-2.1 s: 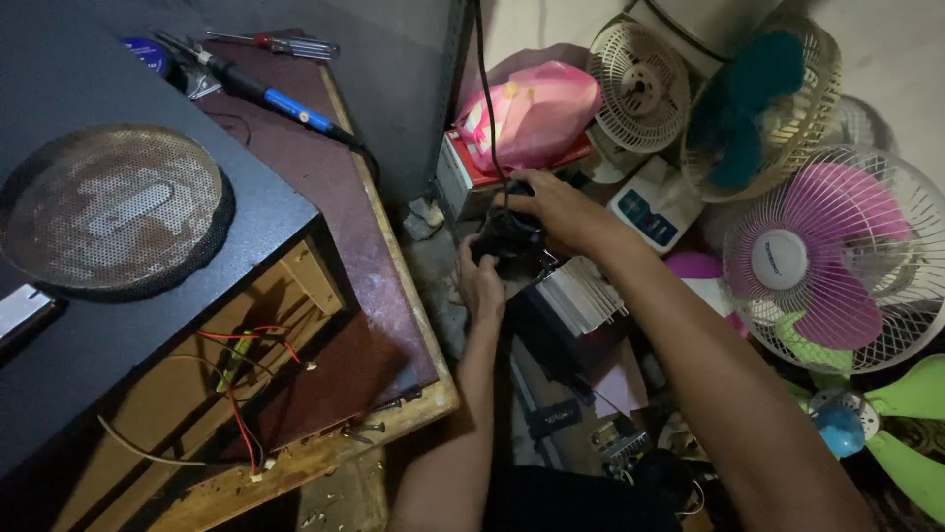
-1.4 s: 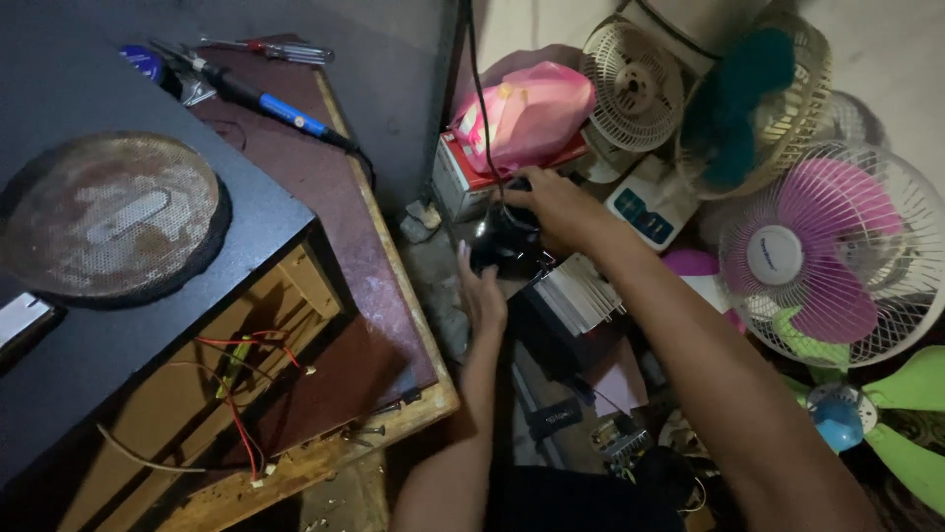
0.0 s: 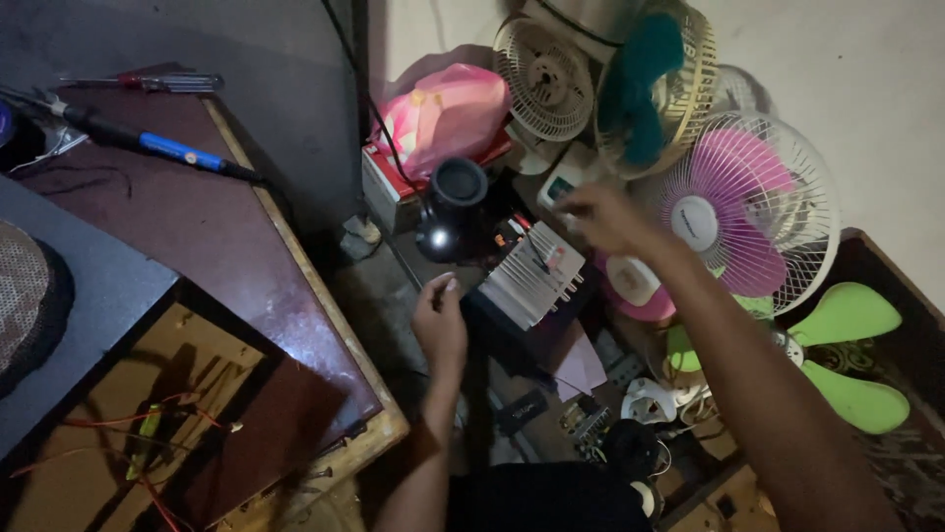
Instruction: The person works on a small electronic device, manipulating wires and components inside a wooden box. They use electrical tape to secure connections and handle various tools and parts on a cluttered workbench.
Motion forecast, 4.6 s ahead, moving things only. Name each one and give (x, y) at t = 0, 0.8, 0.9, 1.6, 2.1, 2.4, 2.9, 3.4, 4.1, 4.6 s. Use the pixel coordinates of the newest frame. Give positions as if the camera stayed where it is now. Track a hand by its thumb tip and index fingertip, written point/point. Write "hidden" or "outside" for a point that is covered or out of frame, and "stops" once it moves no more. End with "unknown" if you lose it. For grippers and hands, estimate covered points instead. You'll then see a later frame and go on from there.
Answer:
RCA cable with orange lever connector: (552, 254) (568, 227) (565, 224) (573, 161) (522, 187) (516, 205) (508, 204) (522, 192) hidden hidden
left hand: (450, 285)/(453, 276) (553, 232)/(567, 220) (564, 234)/(565, 215) (489, 273)/(498, 249) (496, 386)/(503, 365) (513, 394)/(519, 375) (532, 429)/(540, 409) (512, 434)/(531, 409) outside outside
right hand: (572, 230)/(556, 211) (578, 225)/(570, 214) (571, 226)/(565, 211) (578, 163)/(580, 155) (525, 194)/(518, 193) (516, 217)/(513, 224) (507, 210)/(512, 217) (528, 203)/(527, 197) unknown

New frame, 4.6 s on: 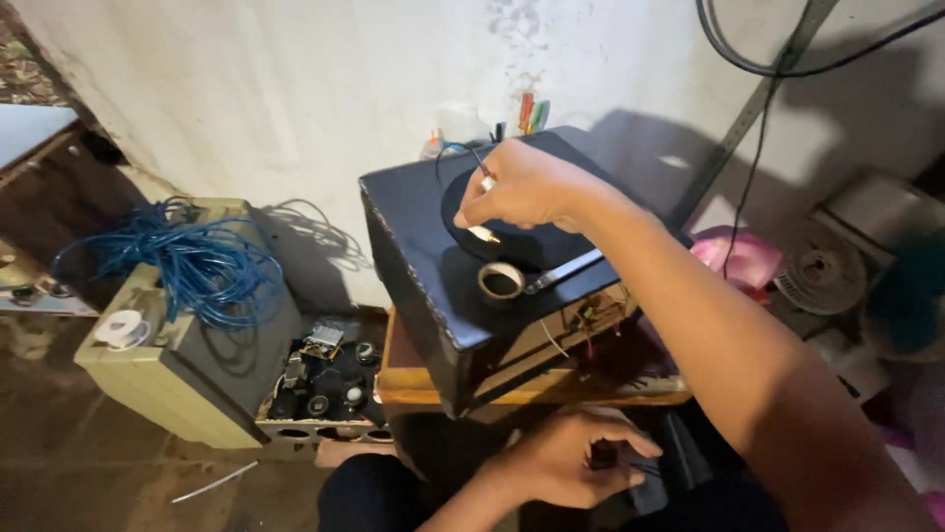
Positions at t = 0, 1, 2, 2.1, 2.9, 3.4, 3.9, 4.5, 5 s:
RCA cable with orange lever connector: (470, 185) (496, 218) stops
long flat silver strip: (570, 267) (570, 267) (592, 248) (597, 245) (763, 247) (694, 247) hidden hidden hidden
left hand: (642, 473)/(661, 459) (497, 311)/(417, 262) (483, 302)/(412, 260) (480, 302)/(409, 261) (586, 376)/(591, 369) (583, 356)/(590, 356) (579, 366)/(586, 358) (589, 395)/(588, 386) (540, 406)/(525, 406)
right hand: (463, 222)/(478, 229) (546, 244)/(541, 217) (568, 250)/(579, 252) (573, 251)/(583, 250) (710, 251)/(688, 289) (653, 268)/(640, 287) (617, 275)/(608, 265) (767, 307)/(760, 305) (699, 310)/(697, 307)

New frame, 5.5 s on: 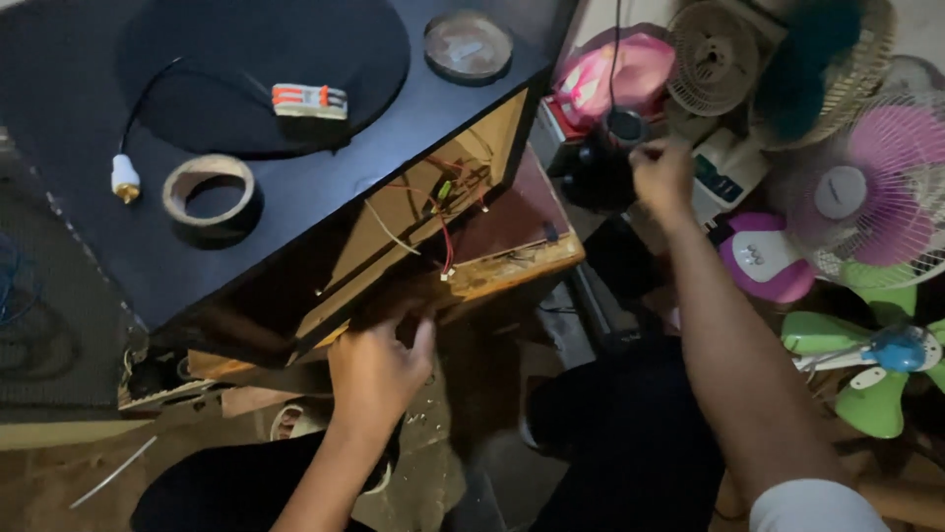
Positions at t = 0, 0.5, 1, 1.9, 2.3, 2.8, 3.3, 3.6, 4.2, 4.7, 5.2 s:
beige wire with black sleeve and white plug: (390, 235) (390, 235) (390, 235) (390, 256) (394, 263) (426, 233) (417, 232) (410, 234) (411, 237) (406, 244) (404, 249)
left hand: (427, 329)/(405, 337) (449, 322)/(419, 339) (418, 292)/(426, 294) (421, 289)/(425, 308) (415, 277)/(421, 298) (425, 242)/(433, 238) (415, 235)/(428, 234) (423, 239)/(433, 246) (425, 249)/(436, 254) (431, 245)/(444, 261) (425, 257)/(436, 267)
right hand: (633, 151)/(637, 150) (467, 246)/(472, 244) (436, 263)/(448, 255) (463, 234)/(461, 218) (417, 301)/(423, 268) (471, 238)/(466, 228) (455, 233)/(451, 227) (445, 235)/(438, 233) (448, 245)/(443, 236) (445, 253)/(435, 245) (442, 258)/(437, 252)

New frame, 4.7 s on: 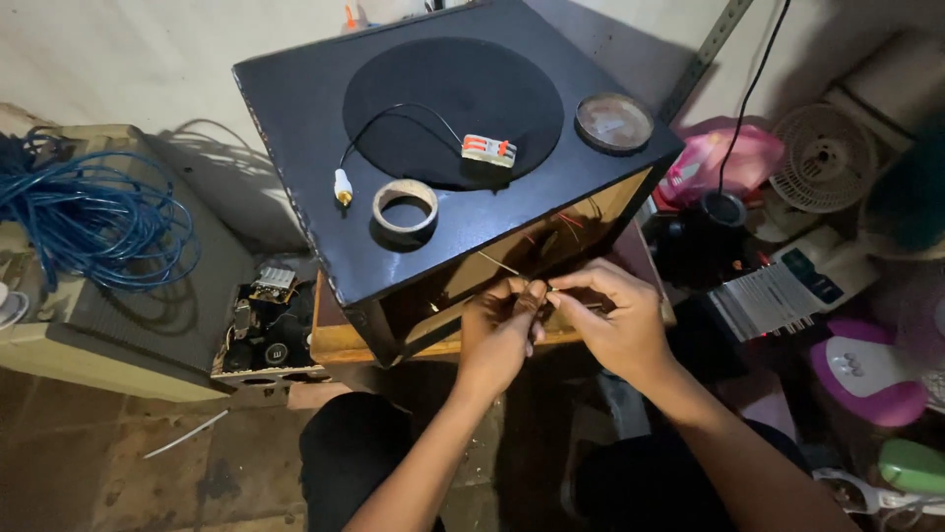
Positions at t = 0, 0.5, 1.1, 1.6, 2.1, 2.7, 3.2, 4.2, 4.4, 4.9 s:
beige wire with black sleeve and white plug: (520, 276) (517, 281) (515, 277) (513, 282) (517, 279) (519, 275) (516, 273) (549, 262) (553, 263) (552, 271)
left hand: (542, 281)/(549, 298) (535, 292)/(541, 302) (534, 294)/(539, 306) (536, 300)/(539, 299) (534, 291)/(538, 292) (534, 291)/(539, 286) (528, 287)/(538, 284) (538, 267)/(542, 244) (548, 268)/(554, 260) (545, 273)/(552, 269)
right hand: (557, 291)/(551, 282) (552, 295)/(551, 288) (548, 293)/(549, 288) (547, 297)/(545, 290) (549, 294)/(546, 286) (549, 291)/(544, 285) (544, 290)/(541, 284) (573, 265)/(574, 256) (573, 262)/(572, 256) (569, 274)/(567, 266)

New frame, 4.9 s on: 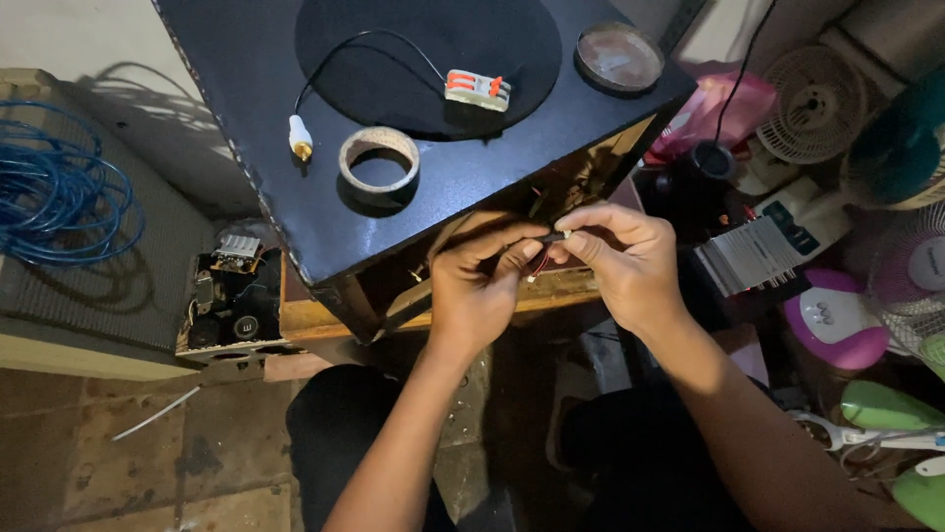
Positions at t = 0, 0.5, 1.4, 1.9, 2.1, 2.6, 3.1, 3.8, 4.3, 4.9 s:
beige wire with black sleeve and white plug: (546, 236) (543, 231) (518, 231) (512, 242) (513, 242) (510, 234) (518, 241) (500, 246) (499, 246) (489, 248)
left hand: (539, 239)/(548, 235) (528, 235)/(530, 208) (510, 220)/(516, 226) (509, 223)/(513, 220) (512, 222)/(515, 221) (509, 227)/(512, 220) (521, 282)/(512, 265) (510, 275)/(511, 268) (506, 277)/(507, 267) (495, 273)/(502, 271)
right hand: (563, 239)/(561, 230) (566, 232)/(565, 224) (549, 247)/(549, 239) (536, 264)/(523, 254) (537, 267)/(524, 253) (524, 270)/(514, 264) (519, 253)/(525, 252) (516, 263)/(508, 249) (519, 263)/(505, 248) (521, 250)/(493, 251)

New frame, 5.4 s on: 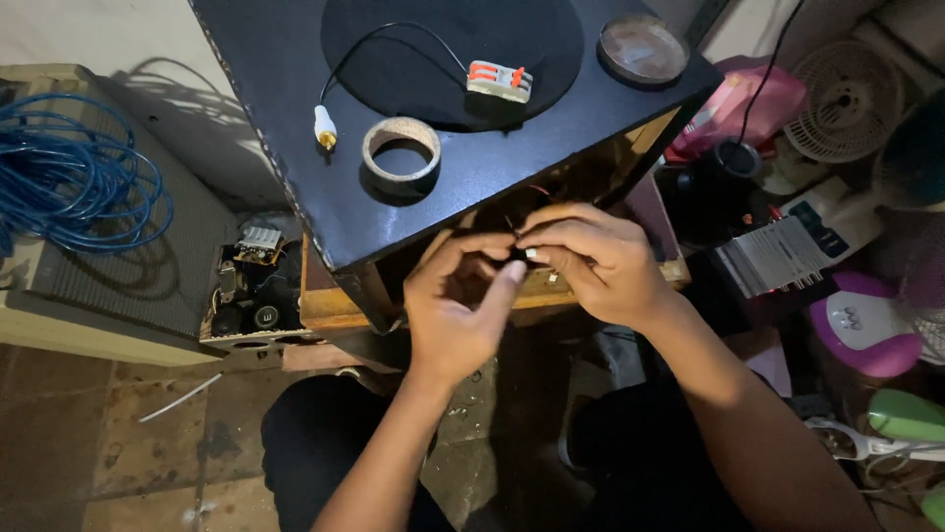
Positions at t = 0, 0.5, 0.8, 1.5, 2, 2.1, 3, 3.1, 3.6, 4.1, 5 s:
beige wire with black sleeve and white plug: (517, 251) (529, 256) (530, 255) (532, 257) (531, 253) (528, 254) (526, 254) (526, 254) (525, 254) (526, 254) (539, 244)
left hand: (518, 262)/(508, 241) (536, 265)/(530, 249) (538, 264)/(532, 252) (540, 267)/(533, 254) (528, 262)/(523, 255) (521, 263)/(521, 253) (529, 265)/(524, 254) (531, 266)/(526, 254) (534, 268)/(533, 255) (529, 267)/(527, 252) (530, 279)/(532, 259)

